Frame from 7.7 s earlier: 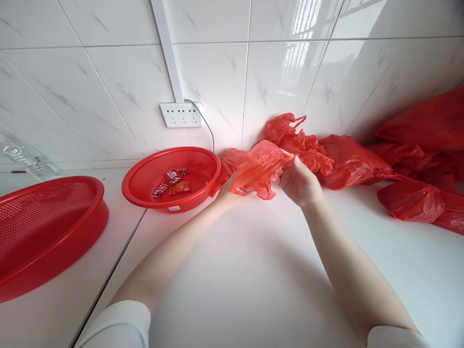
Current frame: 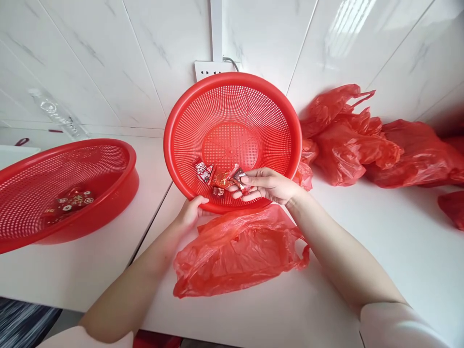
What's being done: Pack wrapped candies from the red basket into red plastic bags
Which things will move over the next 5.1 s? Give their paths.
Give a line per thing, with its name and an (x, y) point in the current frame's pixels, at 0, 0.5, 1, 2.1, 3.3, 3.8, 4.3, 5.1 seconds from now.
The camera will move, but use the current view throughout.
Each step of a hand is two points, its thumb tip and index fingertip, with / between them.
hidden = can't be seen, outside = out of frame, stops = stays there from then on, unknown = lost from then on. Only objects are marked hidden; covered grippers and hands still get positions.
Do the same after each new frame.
small red basket: (233, 144) (231, 145) (234, 148) (234, 146) (241, 149) stops
small dark wrapped candy: (239, 180) (242, 233) (251, 252) stops
orange-red square candy packet: (223, 179) (223, 179) (223, 179) (223, 179) (243, 180) (247, 181) (235, 204) (237, 181)
right hand: (242, 180)/(232, 183) (250, 242)/(244, 240) (226, 219)/(213, 199) (237, 207)/(232, 208) (243, 170)/(239, 174) (249, 159)/(247, 173) (236, 201)/(229, 191) (240, 178)/(241, 178)

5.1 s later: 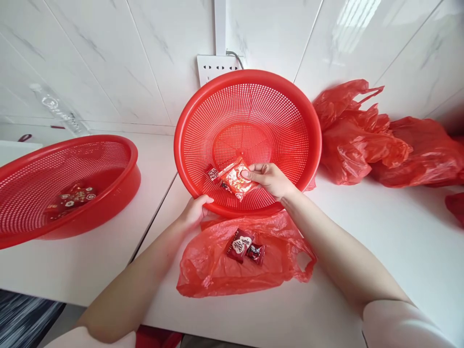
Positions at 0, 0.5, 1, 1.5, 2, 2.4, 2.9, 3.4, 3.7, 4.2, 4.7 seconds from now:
small red basket: (246, 145) (246, 145) (249, 144) (248, 144) (243, 146) (247, 146) (256, 141) (243, 145) (231, 154) (229, 156) (227, 152)
large red basket: (65, 189) (65, 189) (65, 189) (65, 189) (65, 189) (65, 189) (65, 189) (65, 189) (65, 189) (65, 189) (31, 199)
orange-red square candy packet: (239, 179) (255, 237) (250, 272) stops
dark red candy with white lettering: (225, 186) (225, 186) (225, 185) (235, 192) (247, 211) (253, 237) (253, 237) (253, 237) hidden hidden hidden
red candy with white label: (212, 174) (212, 174) (212, 174) (212, 174) (212, 174) (218, 187) (235, 188) (243, 212) (249, 248) stops
left hand: (214, 201)/(224, 197) (215, 201)/(225, 197) (216, 201)/(224, 193) (216, 201)/(221, 198) (215, 199)/(225, 194) (219, 203)/(224, 202) (223, 206)/(222, 206) (214, 198)/(218, 192) (205, 187)/(206, 180) (166, 169)/(185, 175) (139, 175)/(133, 169)
right hand: (243, 176)/(243, 176) (251, 230)/(240, 229) (230, 201)/(225, 184) (234, 196)/(230, 194) (254, 220)/(243, 214) (222, 199)/(216, 185) (233, 187)/(233, 187) (242, 209)/(240, 208) (255, 211)/(247, 210) (263, 192)/(262, 177) (263, 176)/(268, 166)

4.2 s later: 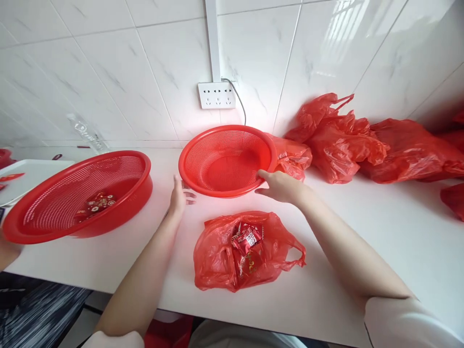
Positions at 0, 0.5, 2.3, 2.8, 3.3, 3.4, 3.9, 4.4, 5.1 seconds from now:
small red basket: (228, 161) (225, 158) hidden (202, 157) (210, 157) (217, 158) (221, 158) stops
large red basket: (81, 196) (79, 199) (45, 249) (87, 206) stops
red flower-print candy packet: hidden hidden hidden hidden hidden hidden hidden (221, 187) (224, 176)
left hand: (175, 174)/(191, 180) (155, 180)/(150, 175) unknown
right hand: (258, 191)/(257, 178) (257, 177)/(260, 168) (136, 220)/(144, 195) (139, 213)/(137, 186) (231, 176)/(232, 181) (230, 183)/(229, 185) (215, 197)/(212, 198) (220, 184)/(223, 182) (226, 175)/(230, 179)

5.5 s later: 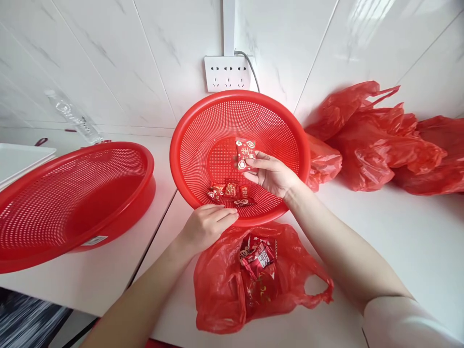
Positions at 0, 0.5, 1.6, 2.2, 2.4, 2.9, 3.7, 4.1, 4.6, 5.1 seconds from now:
red flower-print candy packet: (246, 155) (249, 176) (232, 174) (221, 202) (222, 201) (221, 204) (217, 210) (222, 212) stops
left hand: (230, 217)/(239, 219) (231, 218)/(240, 220) (229, 208)/(228, 192) (216, 204)/(219, 207) (220, 207)/(222, 212) (228, 212)/(218, 226) (222, 212)/(229, 203) (226, 206)/(233, 211) (229, 208)/(234, 217) (235, 217)/(236, 220)
right hand: (247, 159)/(243, 156) (246, 160)/(236, 164) (239, 172)/(242, 173) (225, 207)/(227, 212) (224, 206)/(226, 211) (225, 208)/(232, 213) (221, 217)/(232, 221) (237, 168)/(241, 199) (228, 193)/(243, 208) (229, 200)/(245, 205)

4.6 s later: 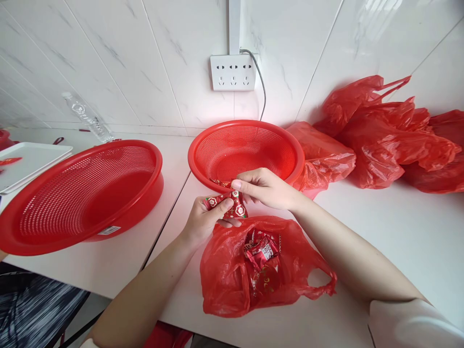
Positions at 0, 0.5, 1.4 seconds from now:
red flower-print candy packet: (228, 205) (228, 204) (228, 193)
left hand: (233, 200)/(237, 209) (239, 209)/(239, 212) (236, 204)/(236, 211)

